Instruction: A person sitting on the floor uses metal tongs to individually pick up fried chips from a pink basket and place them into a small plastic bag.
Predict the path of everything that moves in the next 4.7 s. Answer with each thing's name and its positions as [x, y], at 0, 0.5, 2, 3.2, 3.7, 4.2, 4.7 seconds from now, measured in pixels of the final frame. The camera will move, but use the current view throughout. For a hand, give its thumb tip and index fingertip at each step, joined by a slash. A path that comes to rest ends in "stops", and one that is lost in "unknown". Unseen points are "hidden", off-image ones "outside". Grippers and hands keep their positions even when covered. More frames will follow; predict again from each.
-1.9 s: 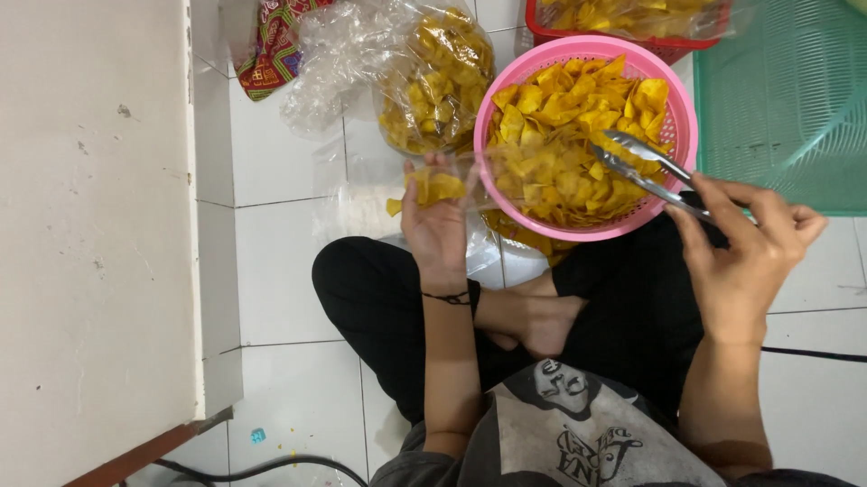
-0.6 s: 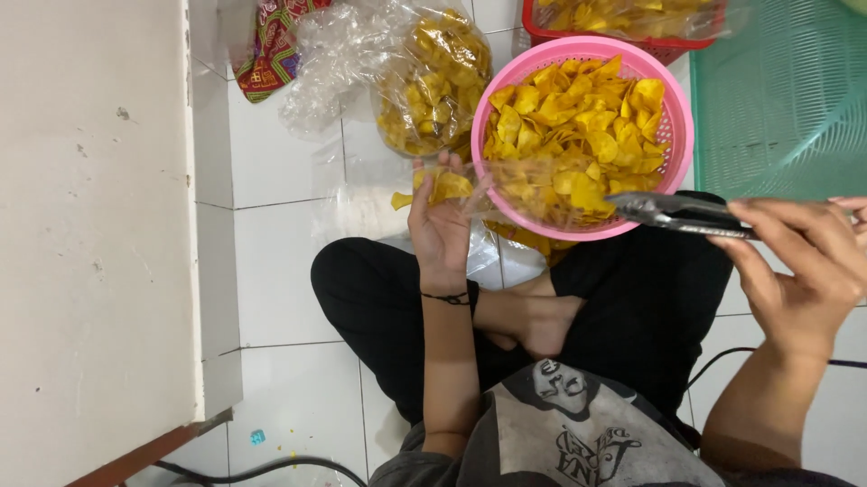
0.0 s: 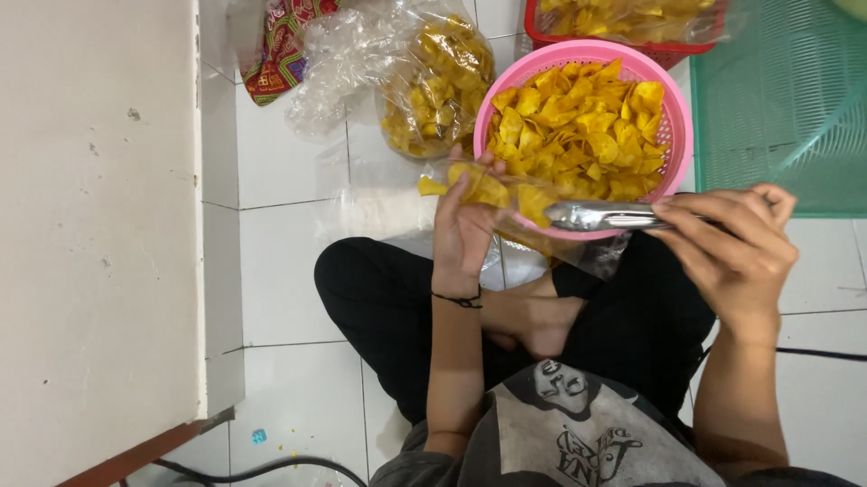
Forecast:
metal tongs: [616, 216] [590, 203] [625, 185] [678, 206] [669, 204] [659, 211] [620, 209]
small clear plastic bag: [512, 198] [526, 194] [490, 181] [495, 188] [496, 188] [495, 189] [521, 193]
yellow fried chip: [534, 203] [509, 192] hidden hidden hidden hidden hidden
yellow fried chip: hidden hidden hidden [586, 196] [585, 190] [578, 196] [543, 199]
left hand: [468, 177]/[462, 144] [489, 179]/[482, 141] [430, 181]/[422, 161] [439, 180]/[434, 155] [444, 180]/[433, 153] [445, 181]/[432, 153] [474, 181]/[464, 145]
right hand: [648, 230]/[658, 210] [615, 217]/[618, 194] [635, 210]/[647, 174] [716, 224]/[732, 197] [713, 222]/[725, 200] [716, 217]/[712, 206] [662, 213]/[664, 206]

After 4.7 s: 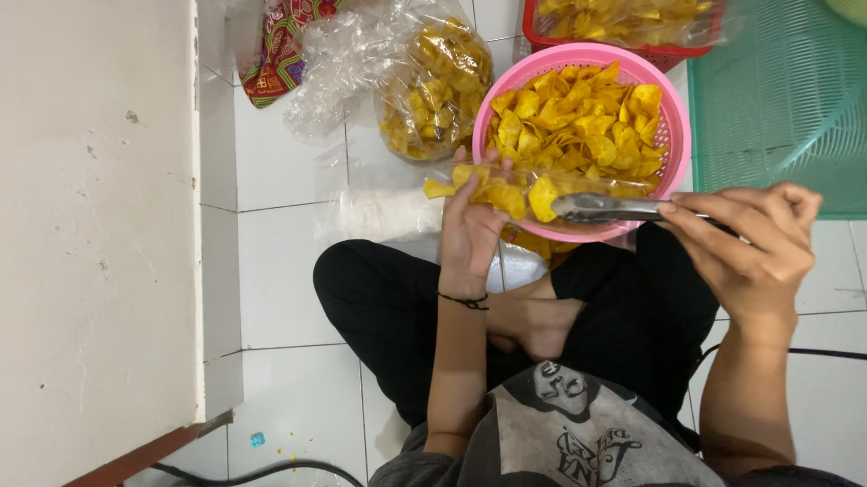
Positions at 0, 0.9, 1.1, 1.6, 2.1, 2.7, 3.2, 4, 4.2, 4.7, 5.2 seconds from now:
metal tongs: [620, 210] [594, 197] [607, 190] [654, 158] [594, 179] [597, 178] [657, 148] [609, 180] [600, 177] [641, 177] [656, 192]
small clear plastic bag: [522, 193] [532, 191] [524, 186] [491, 173] [496, 175] [497, 175] [497, 174] [530, 186] [531, 183] [521, 174] [507, 165]
yellow fried chip: [543, 199] [518, 191] [509, 187] hidden hidden hidden hidden hidden hidden hidden hidden
left hand: [475, 181]/[465, 145] [492, 180]/[489, 142] [481, 178]/[477, 140] [431, 179]/[422, 151] [436, 181]/[429, 152] [438, 180]/[430, 150] [440, 180]/[432, 151] [486, 181]/[474, 136] [486, 181]/[475, 137] [470, 181]/[462, 142] [447, 177]/[440, 143]
right hand: [663, 213]/[665, 207] [635, 204]/[636, 191] [639, 211]/[655, 189] [665, 183]/[693, 151] [627, 193]/[616, 162] [626, 184]/[620, 163] [683, 167]/[702, 141] [643, 195]/[653, 175] [634, 200]/[640, 167] [675, 195]/[692, 173] [681, 217]/[693, 180]

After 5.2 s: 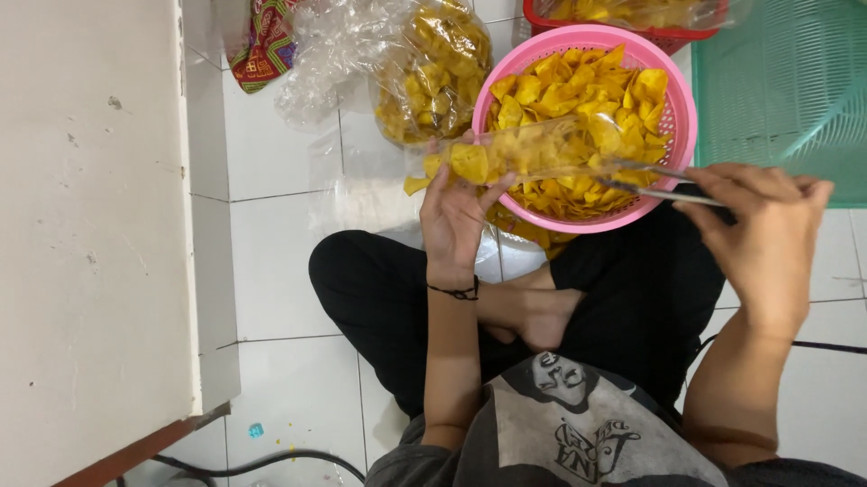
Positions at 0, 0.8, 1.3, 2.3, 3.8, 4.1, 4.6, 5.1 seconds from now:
metal tongs: [657, 183] [641, 179] [744, 172] [621, 170] [630, 174] [629, 182] [647, 186] [665, 158]
small clear plastic bag: [505, 156] [503, 156] [505, 159] [544, 175] [508, 156] stops
yellow fried chip: hidden [569, 160] [646, 142] [538, 165] hidden hidden hidden hidden
left hand: [444, 169]/[436, 133] [444, 170]/[436, 137] [445, 170]/[432, 134] [507, 175]/[494, 128] [449, 172]/[467, 143] [449, 171]/[468, 145] [451, 172]/[467, 146] [449, 172]/[448, 138]
right hand: [683, 208]/[695, 170] [662, 201]/[674, 170] [761, 197]/[799, 168] [656, 192]/[667, 164] [640, 195]/[650, 164] [641, 210]/[649, 168] [654, 199]/[662, 176] [680, 175]/[704, 153]

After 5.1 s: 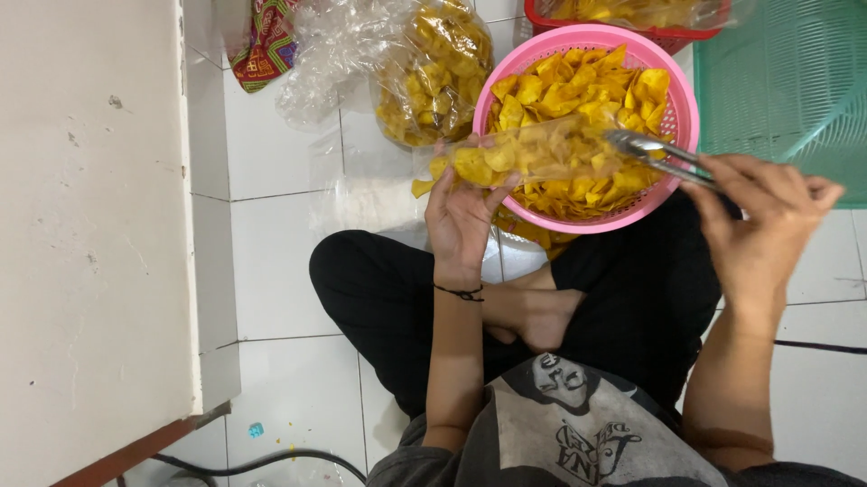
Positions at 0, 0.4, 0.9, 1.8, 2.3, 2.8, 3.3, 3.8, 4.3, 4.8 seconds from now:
metal tongs: [667, 158] [758, 165] [686, 170] [634, 180] [635, 168] [638, 167] [614, 179] [624, 174] [614, 174] [609, 179]
small clear plastic bag: [508, 156] [508, 155] [517, 164] [530, 172] [520, 162] [520, 161] [520, 168] [519, 165] [515, 159] [522, 165]
yellow fried chip: hidden [663, 129] [601, 151] [550, 170] hidden hidden hidden hidden hidden hidden
left hand: [450, 172]/[448, 138] [449, 170]/[437, 134] [462, 170]/[454, 133] [480, 171]/[471, 131] [468, 171]/[490, 150] [468, 171]/[456, 134] [475, 168]/[464, 131] [472, 170]/[491, 145] [469, 169]/[450, 128] [475, 170]/[465, 133]
right hand: [682, 176]/[706, 154] [786, 194]/[822, 167] [732, 185]/[748, 171] [674, 185]/[683, 174] [667, 178]/[684, 172] [664, 183]/[682, 172] [646, 190]/[657, 175] [653, 193]/[670, 175] [636, 199]/[653, 178] [632, 206]/[649, 176]

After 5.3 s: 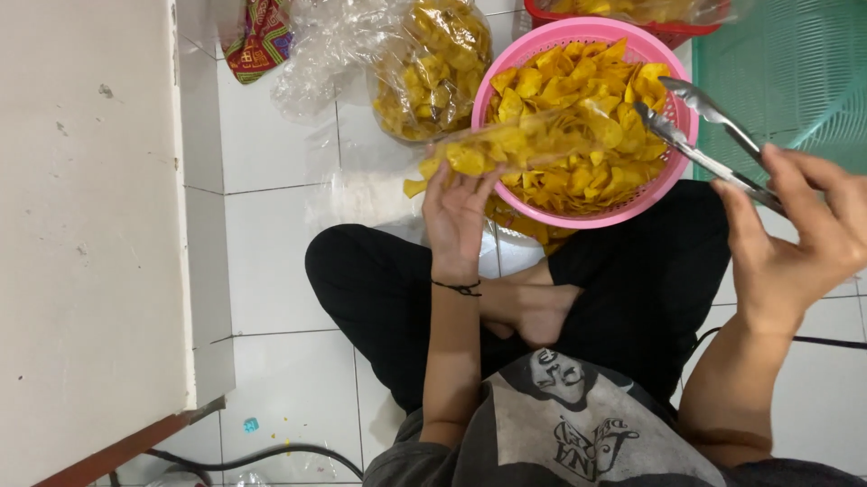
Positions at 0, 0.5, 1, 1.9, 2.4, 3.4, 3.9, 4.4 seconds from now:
metal tongs: [711, 142] [634, 192] [639, 203] [757, 165] [662, 171] [722, 157] [652, 158] [636, 140]
long yellow fried chip: hidden hidden hidden [677, 107] [578, 141] hidden hidden hidden
left hand: [444, 168]/[457, 146] [441, 168]/[456, 151] [447, 167]/[461, 150] [456, 168]/[445, 133] [464, 171]/[471, 148] [450, 169]/[465, 155] [443, 171]/[454, 141] [447, 171]/[450, 137]
right hand: [713, 177]/[769, 146] [650, 214]/[658, 185] [653, 219]/[659, 196] [764, 201]/[794, 170] [686, 204]/[698, 171] [715, 194]/[758, 146] [666, 179]/[674, 149] [671, 136]/[663, 127]

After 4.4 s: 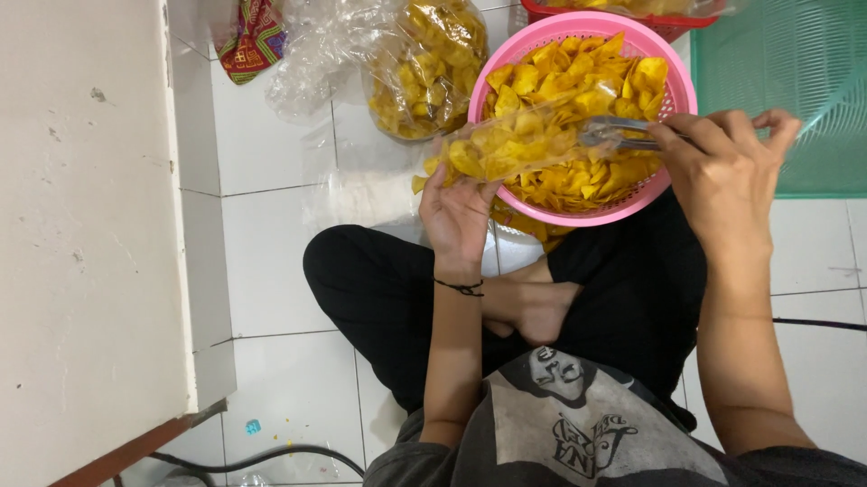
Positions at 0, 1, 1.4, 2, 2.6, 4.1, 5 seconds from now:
metal tongs: [630, 134] [648, 139] [765, 141] [616, 155] [708, 126] [737, 148] [626, 159]
small clear plastic bag: [511, 143] [511, 144] [511, 144] [532, 153] [508, 142] [508, 145] [546, 159]
yellow fried chip: hidden hidden [664, 116] [529, 150] hidden hidden hidden
yellow fried chip: hidden hidden hidden hidden hidden [643, 117] [534, 149]
left hand: [441, 169]/[444, 135] [442, 170]/[444, 137] [452, 169]/[460, 157] [481, 170]/[487, 154] [450, 168]/[460, 150] [451, 167]/[457, 164] [496, 172]/[503, 155]
right hand: [665, 130]/[657, 121] [687, 146]/[685, 131] [795, 170]/[827, 147] [653, 168]/[663, 158] [724, 158]/[760, 122] [766, 171]/[804, 152] [660, 178]/[674, 153]

